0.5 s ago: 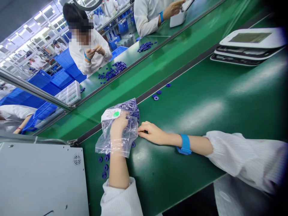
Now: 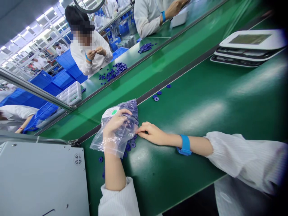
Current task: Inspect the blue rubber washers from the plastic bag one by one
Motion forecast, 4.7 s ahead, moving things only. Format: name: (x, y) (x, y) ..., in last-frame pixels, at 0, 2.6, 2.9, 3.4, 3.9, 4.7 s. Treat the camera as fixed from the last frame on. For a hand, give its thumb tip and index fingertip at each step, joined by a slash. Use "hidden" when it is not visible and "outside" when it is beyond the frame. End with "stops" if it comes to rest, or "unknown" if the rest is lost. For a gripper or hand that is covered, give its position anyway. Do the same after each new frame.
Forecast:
handful of blue rubber washers: hidden (116, 126) (112, 126) (113, 123) (99, 151) (166, 142)
left hand: (127, 120)/(131, 115) (113, 109)/(116, 111) (108, 112)/(112, 112) (109, 111)/(113, 110) (100, 138)/(92, 141) (169, 129)/(172, 132)
right hand: (138, 134)/(135, 136) (122, 113)/(123, 112) (122, 112)/(122, 110) (126, 106)/(125, 105) (124, 115)/(120, 109) (150, 111)/(147, 109)

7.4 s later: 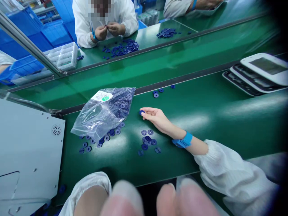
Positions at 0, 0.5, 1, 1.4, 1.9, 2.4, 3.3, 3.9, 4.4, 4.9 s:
blue rubber washer: (142, 113) (140, 116) (136, 135) (149, 190) (154, 196) (156, 197) (156, 185) (156, 178) (159, 188) (159, 192)
right hand: (142, 114)/(140, 110) (139, 120)/(138, 114) (135, 146)/(135, 133) unknown

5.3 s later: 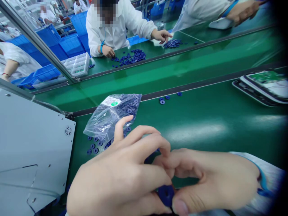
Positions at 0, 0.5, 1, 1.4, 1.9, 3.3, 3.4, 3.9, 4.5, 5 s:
blue rubber washer: (166, 194) (166, 194) (166, 189) (141, 126) (142, 114) (128, 130) (128, 130) (128, 130) hidden hidden
left hand: (171, 189)/(165, 185) (158, 174)/(166, 189) (158, 169)/(165, 185) (142, 128)/(143, 128) (146, 117)/(142, 110) (125, 126)/(125, 117) (124, 127)/(125, 118) (124, 127)/(125, 119) (154, 152)/(161, 132) (163, 159)/(170, 140)
right hand: outside/(168, 197) outside/(161, 197) (170, 210)/(166, 192) (143, 134)/(136, 129) (145, 120)/(144, 121) (135, 133)/(135, 135) (142, 135)/(142, 135) (152, 137)/(147, 138) (155, 136)/(154, 147) (156, 139)/(157, 152)

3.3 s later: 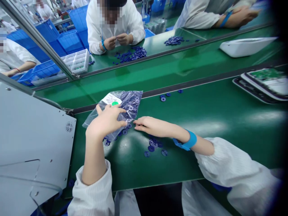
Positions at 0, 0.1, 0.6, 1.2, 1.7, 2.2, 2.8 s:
blue rubber washer: hidden hidden hidden (158, 133) (159, 136) (156, 137) (161, 147)
left hand: (127, 122)/(126, 113) (126, 123)/(126, 114) (126, 123)/(126, 115) (157, 145)/(163, 126) (167, 151)/(174, 133) (161, 151)/(162, 136) (165, 159)/(167, 147)
right hand: (136, 129)/(137, 131) (143, 131)/(143, 132) (152, 133)/(148, 135) (159, 129)/(158, 140) (159, 132)/(161, 144) (159, 140)/(152, 130) (162, 150)/(158, 144)

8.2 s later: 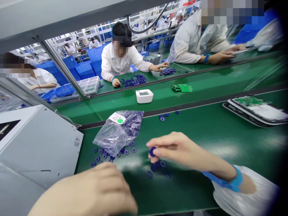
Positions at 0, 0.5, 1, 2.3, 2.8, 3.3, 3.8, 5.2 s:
blue rubber washer: (153, 152) (162, 163) (161, 170) (156, 161) (158, 165) (158, 167) (158, 167) (164, 119)
left hand: (128, 207)/(139, 197) (173, 179)/(172, 163) (173, 191)/(169, 171) (162, 168)/(162, 164) (168, 182)/(163, 171) (167, 180)/(162, 174) (166, 177)/(162, 171) (134, 150)/(140, 142)
right hand: (151, 151)/(144, 148) (163, 174)/(163, 167) (177, 188)/(161, 177) (157, 171)/(158, 182) (168, 169)/(164, 192) (170, 181)/(163, 183) (165, 180)/(163, 186) (160, 160)/(154, 162)

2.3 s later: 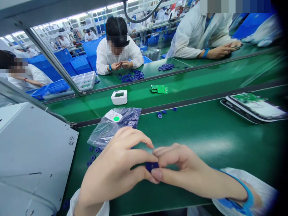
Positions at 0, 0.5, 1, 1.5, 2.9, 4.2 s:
blue rubber washer: (152, 167) (154, 173) (154, 175) (154, 174) (162, 118) (162, 118)
left hand: (159, 173)/(159, 168) (165, 189)/(160, 176) (164, 187)/(159, 179) (163, 183)/(158, 176) (130, 151)/(136, 142) (162, 180)/(162, 172)
right hand: (153, 175)/(154, 187) (166, 175)/(160, 199) (167, 187)/(160, 190) (162, 186)/(159, 193) (157, 158)/(151, 160) (161, 176)/(173, 178)

